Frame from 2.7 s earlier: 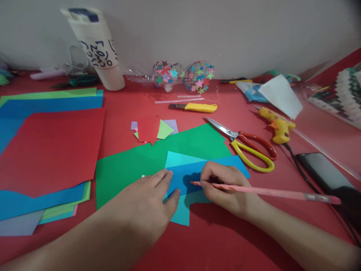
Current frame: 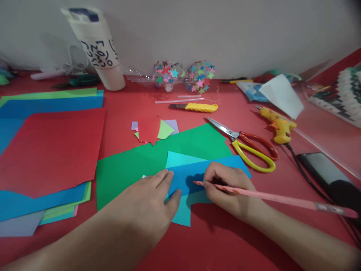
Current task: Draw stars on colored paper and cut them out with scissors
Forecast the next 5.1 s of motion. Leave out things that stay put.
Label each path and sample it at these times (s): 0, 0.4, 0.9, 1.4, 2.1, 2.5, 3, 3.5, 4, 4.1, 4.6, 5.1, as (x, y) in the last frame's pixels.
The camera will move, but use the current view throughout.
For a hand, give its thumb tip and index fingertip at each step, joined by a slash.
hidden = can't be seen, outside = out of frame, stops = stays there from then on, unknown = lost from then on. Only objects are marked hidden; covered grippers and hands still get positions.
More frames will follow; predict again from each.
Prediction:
pink pencil: (262, 196) (265, 197) (261, 203) (258, 198) (230, 192) (230, 194) (234, 186) (229, 195) (218, 192) (215, 197) (213, 181) (214, 181)
blue paper strip: (195, 175) (195, 176) (195, 176) (195, 176) (197, 177) (200, 179) (158, 120) stops
turquoise paper piece: (183, 202) (183, 202) (183, 202) (183, 202) (183, 202) (183, 202) (183, 202) (186, 201) (188, 200) (185, 202) (185, 196) (193, 196)
dark green paper sheet: (148, 164) (148, 164) (148, 164) (148, 164) (148, 164) (148, 164) (148, 164) (148, 164) (159, 163) (158, 165) (151, 180) (145, 181)
left hand: (167, 208)/(179, 193) (167, 209)/(179, 194) (168, 211)/(180, 192) (168, 210)/(179, 194) (164, 195)/(180, 187) (171, 179)/(173, 178) (132, 123)/(134, 114) (173, 185)/(171, 160) (179, 216)/(182, 171) (180, 222)/(181, 173) (182, 205)/(172, 164) (191, 211)/(180, 172)
right hand: (209, 182)/(212, 190) (209, 182)/(213, 191) (205, 188)/(210, 199) (203, 184)/(208, 194) (209, 187)/(201, 174) (212, 178)/(204, 174) (212, 171)/(206, 164) (209, 181)/(197, 180) (198, 191)/(190, 171) (195, 199)/(187, 176) (197, 182)/(189, 161) (200, 182)/(191, 161)

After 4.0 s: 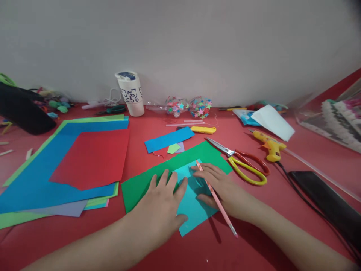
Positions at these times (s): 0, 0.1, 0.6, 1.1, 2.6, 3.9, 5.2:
pink pencil: (215, 197) (213, 201) (212, 189) (212, 189) (221, 191) (215, 173) (216, 172)
turquoise paper piece: (191, 199) (189, 199) (189, 194) (194, 195) (197, 192) (197, 198) (197, 198)
dark green paper sheet: (169, 172) (168, 173) (162, 185) (158, 185) (158, 193) stops
left hand: (184, 217)/(187, 179) (185, 221)/(186, 181) (187, 206)/(179, 173) (194, 212)/(185, 181) (191, 207)/(190, 192) stops
right hand: (200, 196)/(193, 179) (197, 203)/(190, 182) (199, 190)/(193, 171) (202, 190)/(194, 171) (202, 180)/(194, 172) (188, 175)/(191, 179) (187, 170)/(189, 175)

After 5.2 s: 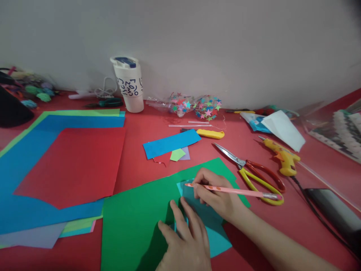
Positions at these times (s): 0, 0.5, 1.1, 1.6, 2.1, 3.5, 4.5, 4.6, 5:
pink pencil: (231, 190) (232, 191) (236, 189) (236, 190) (236, 191) (233, 196) (238, 195) (238, 196) (234, 201)
right hand: (194, 184)/(197, 191) (195, 183)/(197, 191) (200, 187)/(203, 193) (202, 190)/(205, 195) (201, 190)/(204, 195) (195, 187)/(199, 195) (200, 186)/(204, 192) (199, 187)/(204, 194) (197, 194)/(200, 201)

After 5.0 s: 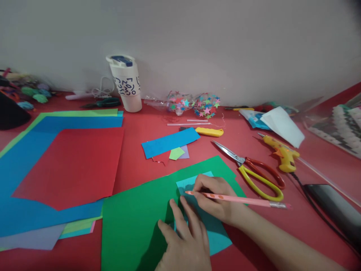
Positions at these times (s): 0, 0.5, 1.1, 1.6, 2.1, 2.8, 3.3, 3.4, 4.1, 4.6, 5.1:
pink pencil: (234, 199) (231, 179) (239, 186) (244, 191) (241, 190) (240, 190) (247, 193) (248, 193) (248, 193) (241, 197) (237, 198)
right hand: (197, 193)/(200, 199) (195, 176)/(197, 183) (204, 189)/(205, 192) (205, 190)/(206, 196) (203, 189)/(205, 195) (202, 183)/(203, 190) (203, 187)/(209, 194) (205, 188)/(210, 194) (206, 189)/(211, 196) (201, 189)/(201, 196) (199, 190)/(199, 197)

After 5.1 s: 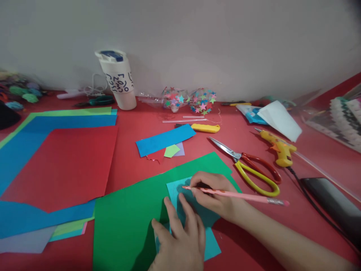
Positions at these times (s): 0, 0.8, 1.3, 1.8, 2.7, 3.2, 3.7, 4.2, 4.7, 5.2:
pink pencil: (232, 194) (243, 190) (244, 189) (241, 196) (238, 194) (247, 198) (241, 192) (240, 184) (237, 185) (238, 186)
turquoise paper piece: (193, 215) (195, 214) (194, 215) (194, 215) (194, 215) (192, 214) (184, 217) (180, 219) stops
left hand: (192, 226)/(194, 210) (192, 225)/(193, 208) (191, 226)/(193, 208) (193, 225)/(194, 211) (194, 226)/(193, 211) (190, 229)/(188, 206) (192, 227)/(189, 209) (199, 234)/(198, 209) stops
right hand: (194, 188)/(194, 194) (200, 181)/(204, 189) (200, 181)/(205, 189) (200, 187)/(202, 195) (197, 187)/(200, 194) (199, 186)/(200, 187) (196, 186)/(199, 189) (199, 187)/(202, 191) stops

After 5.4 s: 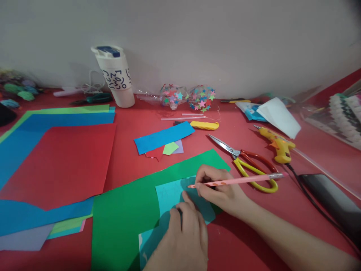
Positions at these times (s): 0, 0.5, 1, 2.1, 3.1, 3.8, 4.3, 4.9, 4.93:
pink pencil: (236, 181) (235, 180) (237, 183) (240, 187) (241, 188) (241, 192) (239, 193) (225, 202) (225, 205)
right hand: (196, 184)/(202, 189) (196, 180)/(200, 185) (197, 180)/(202, 186) (198, 184)/(203, 189) (198, 182)/(203, 187) (198, 186)/(202, 191) (197, 188)/(202, 193) (200, 172)/(191, 172) (200, 174)/(191, 174)

